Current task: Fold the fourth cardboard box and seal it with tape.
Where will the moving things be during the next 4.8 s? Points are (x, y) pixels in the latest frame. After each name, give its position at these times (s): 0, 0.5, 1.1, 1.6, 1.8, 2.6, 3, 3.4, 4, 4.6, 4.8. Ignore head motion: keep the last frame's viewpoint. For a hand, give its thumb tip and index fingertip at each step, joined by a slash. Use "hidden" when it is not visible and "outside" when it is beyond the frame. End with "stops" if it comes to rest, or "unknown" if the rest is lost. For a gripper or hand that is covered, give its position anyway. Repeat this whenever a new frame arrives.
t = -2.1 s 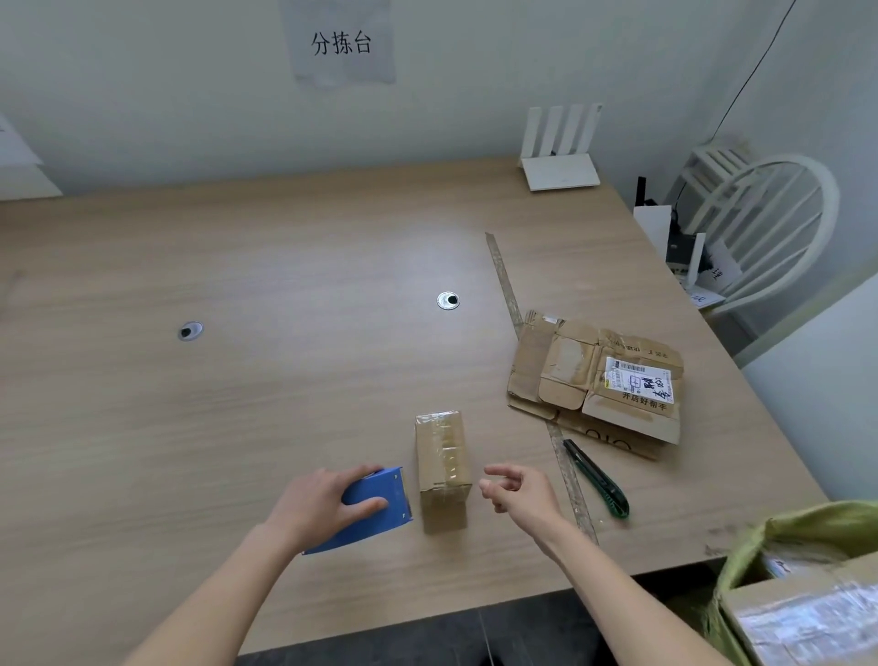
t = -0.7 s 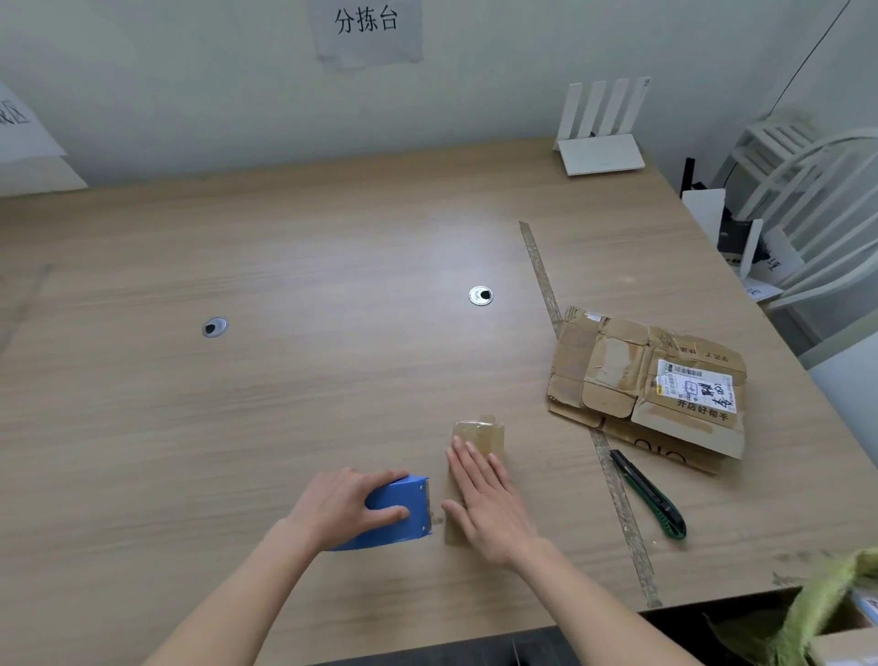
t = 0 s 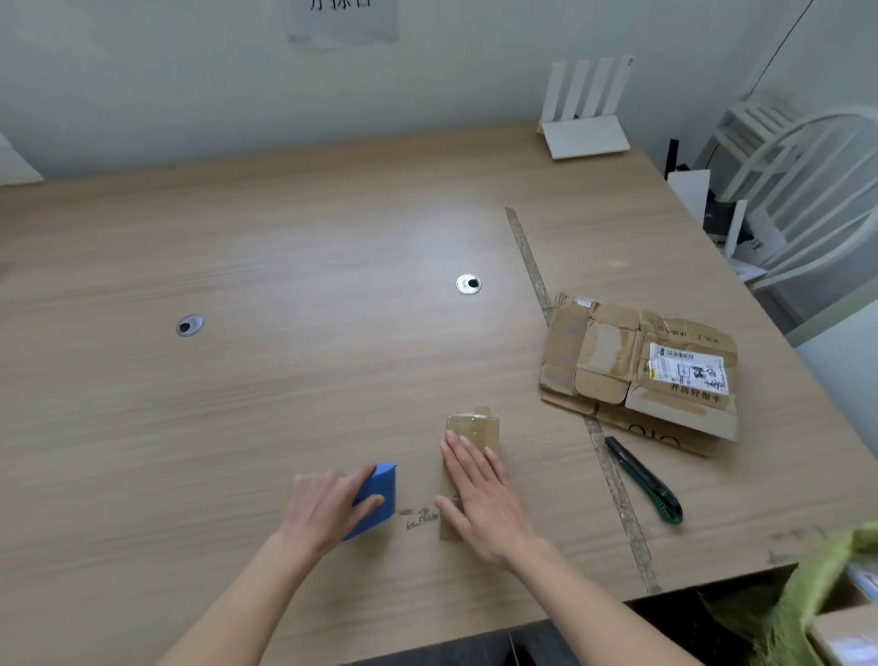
small plain cardboard box: (471, 464) (471, 461) (470, 471) (482, 463) (487, 459) (487, 246) (311, 24) outside outside outside outside
left hand: (372, 508)/(359, 485) (384, 526)/(373, 481) (447, 521)/(441, 465) (460, 515)/(457, 468) (480, 502)/(464, 454) (468, 299)/(471, 248) (288, 177)/(289, 89) outside outside outside outside
right hand: (437, 495)/(444, 439) (417, 504)/(438, 442) (460, 520)/(465, 441) (494, 521)/(475, 451) (490, 510)/(486, 438) (483, 259)/(536, 241) (294, 93)/(421, 22) outside outside outside outside

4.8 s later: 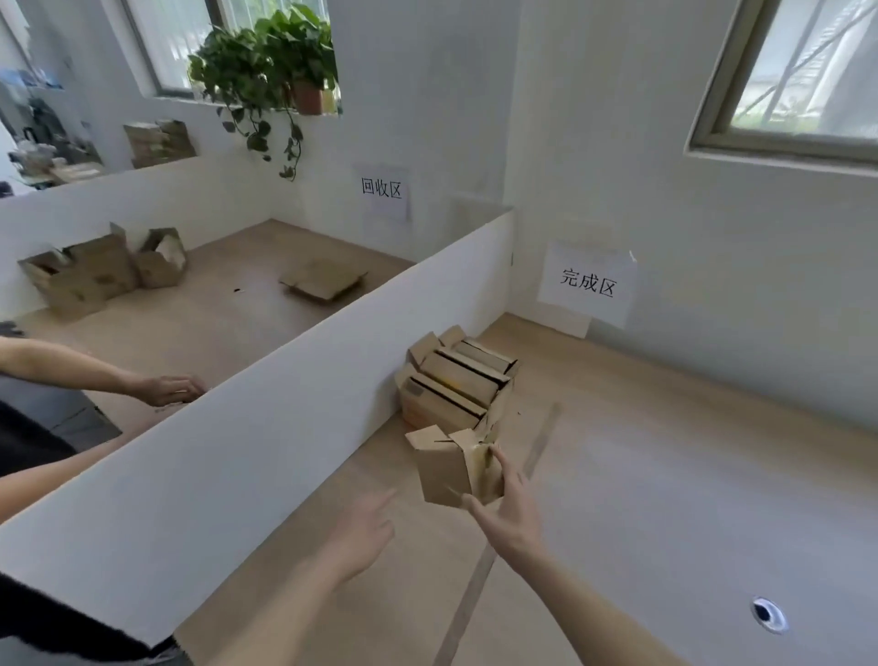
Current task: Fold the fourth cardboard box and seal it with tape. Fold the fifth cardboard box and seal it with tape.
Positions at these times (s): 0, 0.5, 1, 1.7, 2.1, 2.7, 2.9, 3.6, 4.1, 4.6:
small plain cardboard box: (456, 466) (410, 441) (413, 447) (411, 446) (411, 446) (411, 446) (411, 446) hidden hidden hidden
left hand: (384, 525)/(393, 488) (368, 499)/(375, 474) (380, 490)/(390, 469) (394, 490)/(396, 460) (395, 486)/(399, 454) (614, 494)/(606, 435) outside unknown
right hand: (461, 497)/(489, 446) (413, 476)/(444, 442) (422, 482)/(447, 457) (428, 492)/(445, 468) (433, 488)/(453, 467) (653, 516)/(681, 472) outside unknown

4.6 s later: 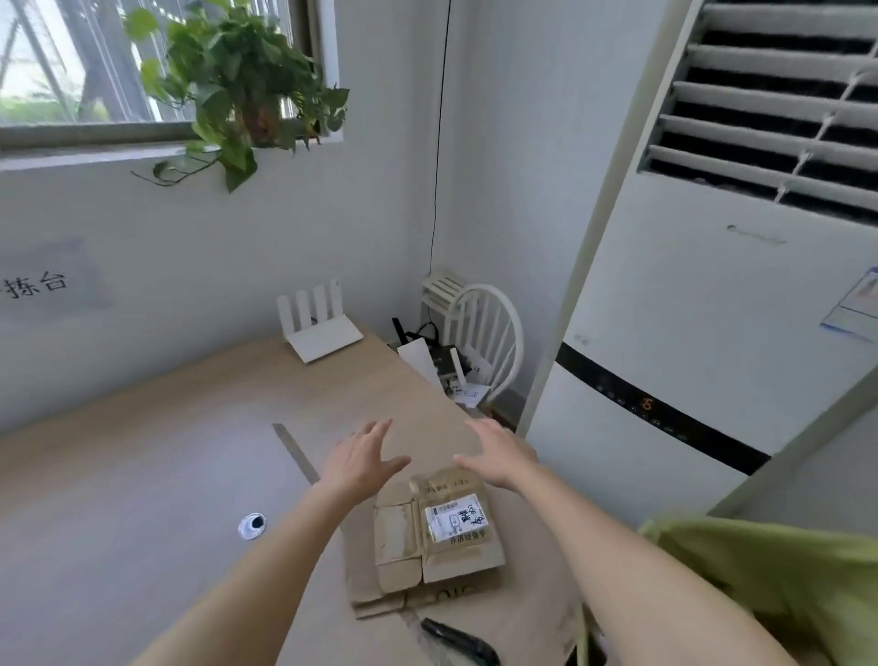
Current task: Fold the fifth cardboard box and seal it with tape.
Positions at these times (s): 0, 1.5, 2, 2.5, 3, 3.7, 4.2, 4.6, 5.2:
printed cardboard box with white shipping label: (435, 531) (373, 570) outside outside outside outside outside outside outside
left hand: (409, 454)/(389, 412) (361, 606)/(331, 524) outside outside outside outside outside outside outside
right hand: (450, 456)/(465, 416) (383, 557)/(412, 495) outside/(354, 644) outside/(366, 662) outside outside outside outside outside

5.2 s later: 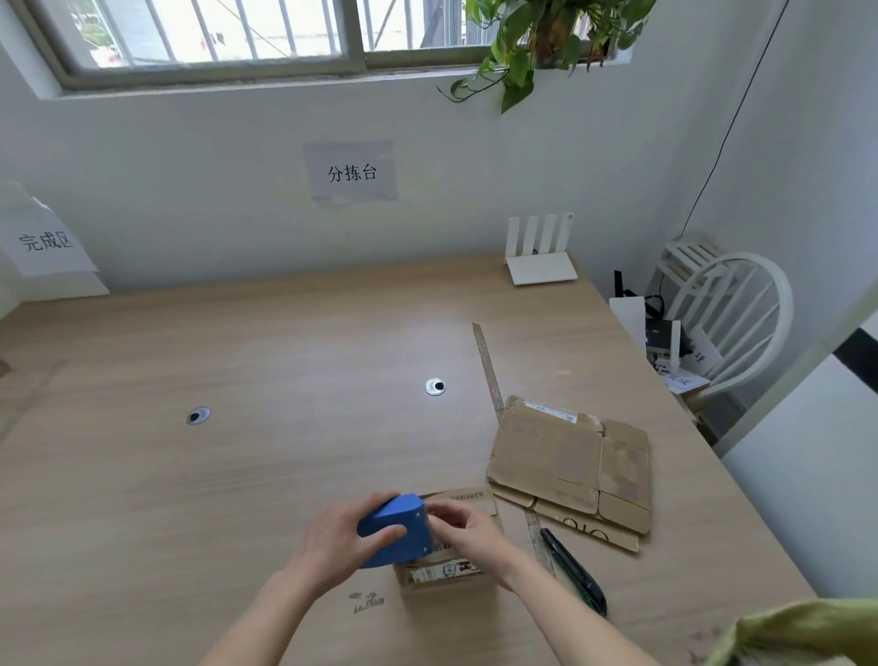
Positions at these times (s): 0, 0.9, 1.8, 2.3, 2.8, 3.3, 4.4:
blue tape dispenser with tape roll: (388, 531) (381, 514) (388, 516) (391, 512) (392, 513) (385, 512) (388, 505)
left hand: (399, 525)/(401, 492) (388, 545)/(392, 508) (398, 548)/(406, 511) (399, 555)/(407, 519) (398, 562)/(408, 521) (390, 562)/(401, 517) (395, 545)/(403, 508)

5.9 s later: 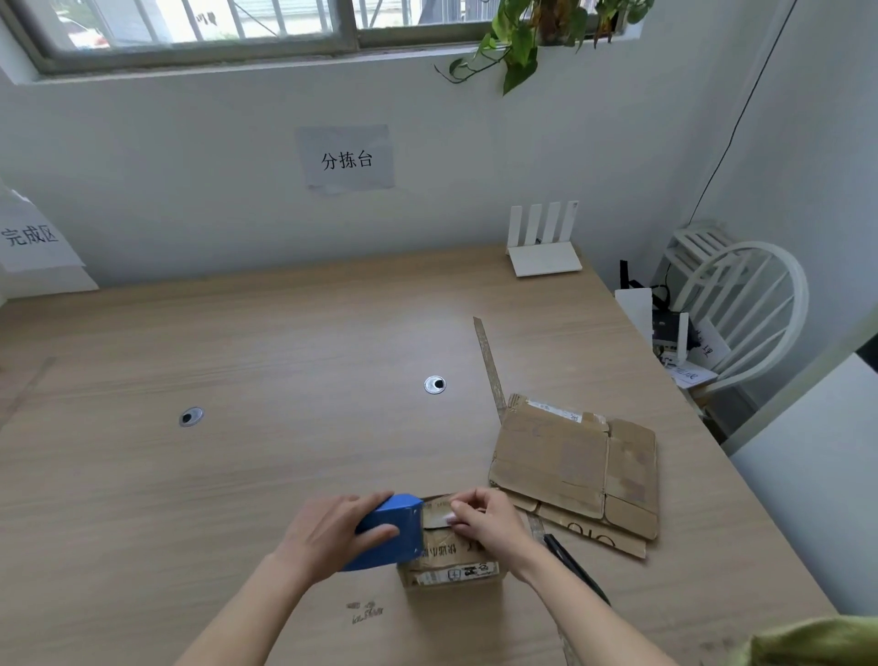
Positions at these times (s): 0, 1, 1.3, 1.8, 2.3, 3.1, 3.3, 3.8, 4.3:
blue tape dispenser with tape roll: (377, 531) (386, 534) (398, 535) (406, 535) (412, 537) (403, 539) (345, 558) (358, 560) (349, 566)
printed cardboard box with white shipping label: (450, 541) (450, 541) (450, 541) (450, 541) (450, 541) (471, 547) (466, 549) (452, 542) (456, 541)
left hand: (393, 521)/(393, 482) (413, 514)/(382, 503) (426, 516)/(398, 505) (434, 522)/(407, 500) (442, 527)/(419, 504) (427, 528)/(418, 495) (370, 539)/(366, 508) (384, 538)/(366, 527) (370, 544)/(361, 527)
right hand: (453, 506)/(452, 507) (491, 509)/(483, 512) (503, 509)/(496, 512) (524, 519)/(516, 521) (528, 537)/(520, 537) (471, 587)/(463, 497) (486, 582)/(470, 494) (463, 583)/(455, 494) (408, 548)/(424, 521)

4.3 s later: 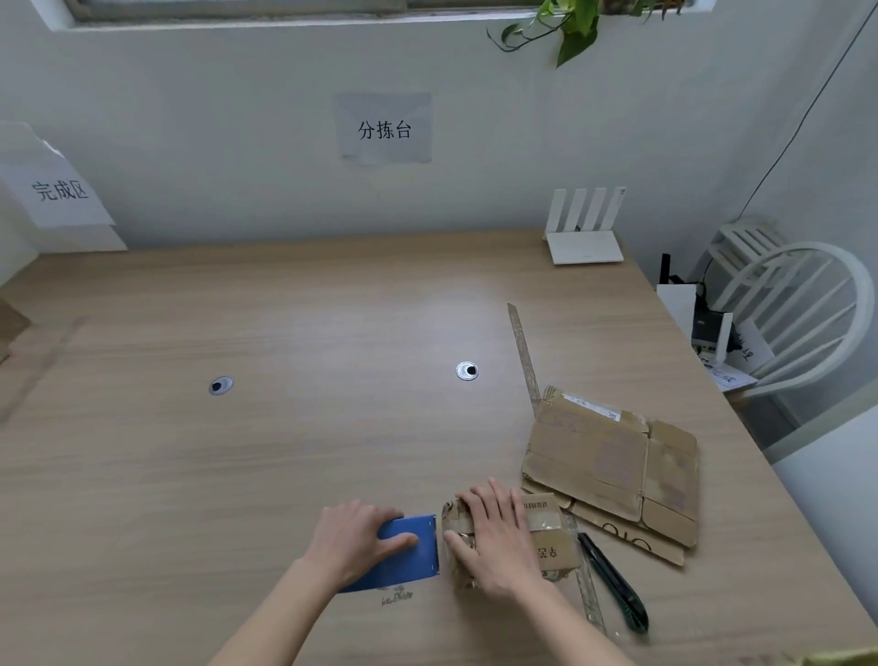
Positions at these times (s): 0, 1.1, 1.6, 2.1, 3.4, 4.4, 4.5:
blue tape dispenser with tape roll: (390, 552) (387, 570) (355, 530) (384, 512) (375, 469) (414, 565) (418, 567)
printed cardboard box with white shipping label: (509, 540) (512, 539) (497, 517) stops
left hand: (413, 532)/(400, 512) (405, 554)/(383, 547) (371, 519)/(361, 493) (406, 505)/(396, 479) (405, 441)/(397, 425) (439, 539)/(425, 526) (441, 540)/(430, 523)
right hand: (447, 538)/(462, 511) (449, 552)/(461, 516) (448, 540)/(470, 489) (460, 549)/(460, 489) (515, 480)/(520, 487) (518, 556)/(520, 562) (520, 552)/(520, 556)

